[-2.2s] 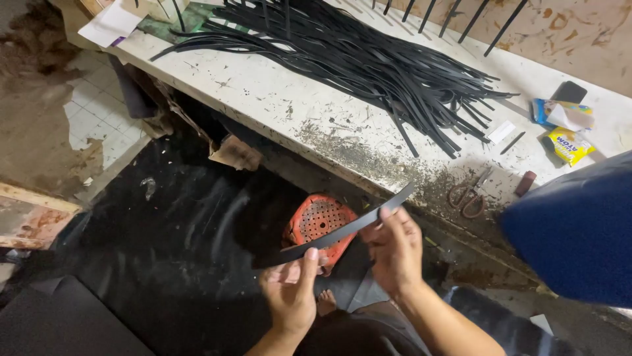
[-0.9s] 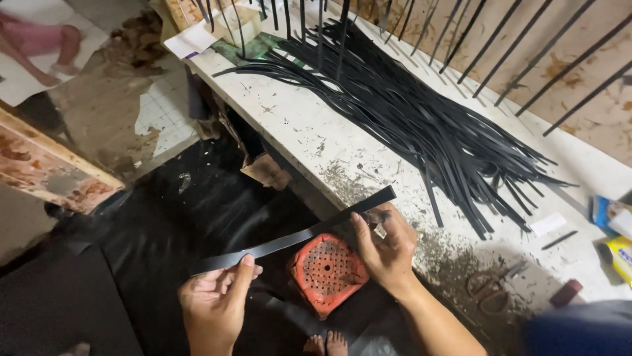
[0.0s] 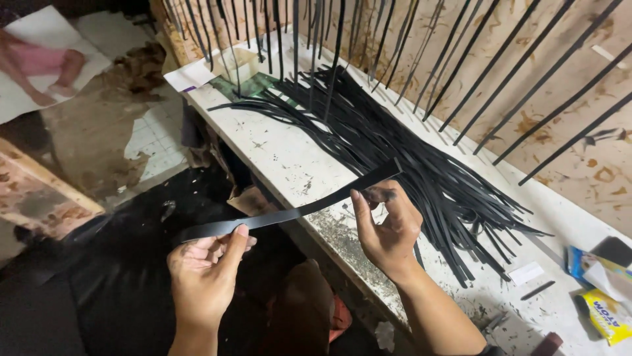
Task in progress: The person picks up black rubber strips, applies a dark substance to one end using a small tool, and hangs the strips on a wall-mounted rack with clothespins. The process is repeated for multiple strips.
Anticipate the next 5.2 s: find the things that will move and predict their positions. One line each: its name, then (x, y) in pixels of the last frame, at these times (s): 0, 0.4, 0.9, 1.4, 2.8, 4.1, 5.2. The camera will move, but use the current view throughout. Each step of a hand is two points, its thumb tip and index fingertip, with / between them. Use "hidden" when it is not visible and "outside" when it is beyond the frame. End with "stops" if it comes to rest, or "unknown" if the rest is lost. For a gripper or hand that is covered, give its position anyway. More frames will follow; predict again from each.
black rubber strip: (294, 214) (288, 192) (307, 117) outside outside outside outside
left hand: (243, 229)/(248, 232) (246, 208)/(250, 208) (250, 184)/(244, 168) (255, 22)/(281, 47) outside outside outside
right hand: (354, 191)/(361, 200) (343, 170)/(350, 178) (357, 69)/(369, 75) outside outside outside outside

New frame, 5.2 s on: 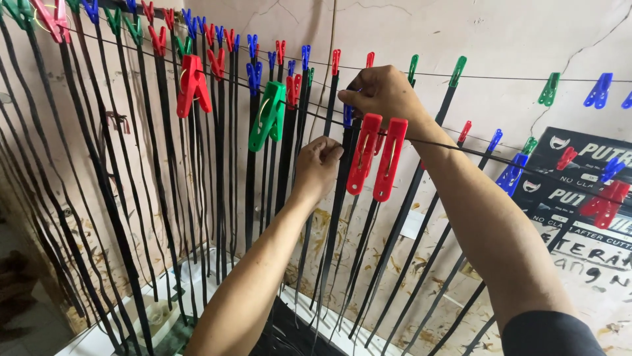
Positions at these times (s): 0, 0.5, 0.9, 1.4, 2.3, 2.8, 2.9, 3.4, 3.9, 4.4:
black rubber strip: (334, 225) (334, 226) (333, 221) (329, 228) (310, 237) (316, 207) (319, 193) (319, 193) (319, 193) hidden
left hand: (340, 150)/(343, 153) (343, 147)/(345, 148) (341, 145)/(342, 149) (332, 155)/(337, 142) (327, 178)/(323, 157) (333, 195)/(327, 169) (338, 206)/(332, 178) (358, 333)/(366, 320) outside outside
right hand: (342, 98)/(349, 97) (343, 100)/(349, 99) (339, 100)/(357, 105) (339, 97)/(351, 98) (336, 94)/(348, 87) (384, 126)/(375, 116) (388, 127)/(380, 115) (400, 239)/(411, 252) outside outside

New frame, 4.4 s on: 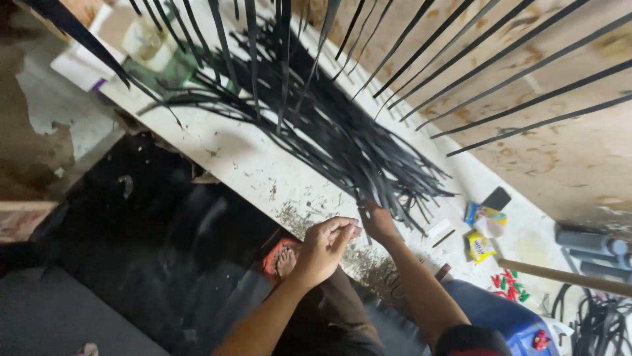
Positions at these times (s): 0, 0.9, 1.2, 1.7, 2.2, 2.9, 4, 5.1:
black rubber strip: hidden hidden (330, 190) (327, 195) (384, 284) (407, 329) outside outside
left hand: (353, 227)/(357, 223) (361, 248)/(358, 248) (366, 259)/(363, 261) (376, 279)/(374, 279) (396, 325)/(394, 318) outside outside outside
right hand: (363, 209)/(362, 207) (338, 225)/(338, 215) (355, 209)/(363, 202) (377, 238)/(379, 241) (423, 328)/(424, 328) outside outside outside

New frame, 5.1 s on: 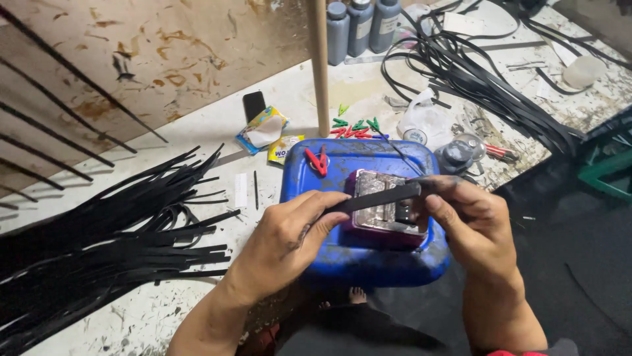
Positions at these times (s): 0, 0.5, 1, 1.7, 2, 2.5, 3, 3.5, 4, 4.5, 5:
black rubber strip: (296, 242) (296, 276) (284, 285) (314, 283) (328, 279) (324, 272) (367, 214) (283, 154) (295, 149) (296, 157) (299, 160)
left hand: (343, 221)/(347, 199) (265, 266)/(272, 249) (241, 278)/(255, 284) (247, 273)/(250, 289) (227, 262)/(205, 300) (252, 275)/(247, 255) (357, 222)/(346, 210) (361, 184)/(368, 190) (387, 185)/(382, 198) (400, 192)/(393, 203) (400, 196)/(395, 204)
right hand: (425, 204)/(415, 185) (296, 287)/(304, 300) (309, 298)/(315, 299) (337, 297)/(344, 295) (348, 298)/(354, 290) (375, 295)/(383, 285) (388, 225)/(393, 220) (397, 200)/(401, 202) (405, 191)/(409, 199) (411, 192)/(418, 204) (415, 194)/(424, 204)

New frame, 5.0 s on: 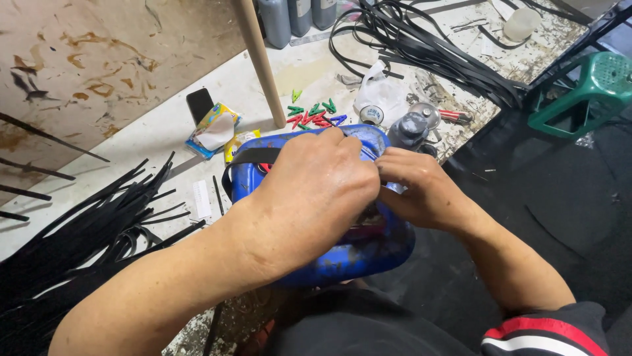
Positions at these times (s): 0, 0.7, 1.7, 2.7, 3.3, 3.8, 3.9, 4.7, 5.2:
black rubber strip: (232, 168) (230, 180) (232, 179) (234, 183) (232, 193) (232, 197) (233, 197) (247, 201) (252, 199)
left hand: (352, 186)/(348, 195) (315, 197)/(314, 191) (337, 194)/(334, 198) (345, 195)/(343, 202) stops
right hand: (368, 180)/(378, 188) (355, 190)/(366, 188) (371, 189)/(375, 192) (380, 189)/(385, 198) (381, 190)/(384, 197) (391, 193)/(393, 197) (396, 194)/(400, 196) (400, 196)/(405, 200) (396, 196)/(400, 200)

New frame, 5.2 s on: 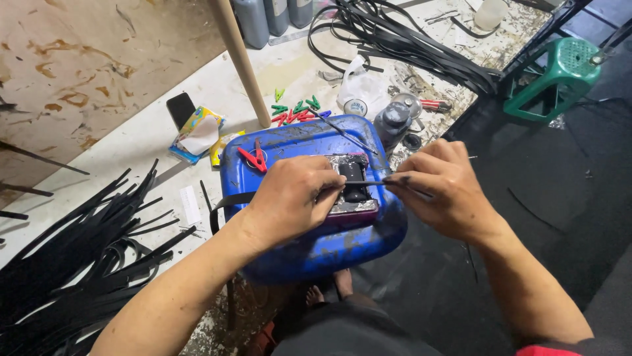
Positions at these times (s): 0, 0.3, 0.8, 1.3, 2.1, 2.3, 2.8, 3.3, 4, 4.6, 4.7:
black rubber strip: (245, 198) (349, 186) (355, 184) (356, 185) (359, 187) (369, 188) (376, 187) (372, 187) (385, 190) (362, 186) (367, 188)
right hand: (387, 183)/(391, 187) (396, 188)/(400, 190) (390, 187)/(393, 189) (373, 183)/(378, 186) (375, 186)/(382, 190) (388, 188)/(394, 191) (401, 188)/(407, 190) (384, 186)/(388, 186) (396, 188)/(403, 191) (369, 187)/(376, 188) (375, 186)/(384, 189)

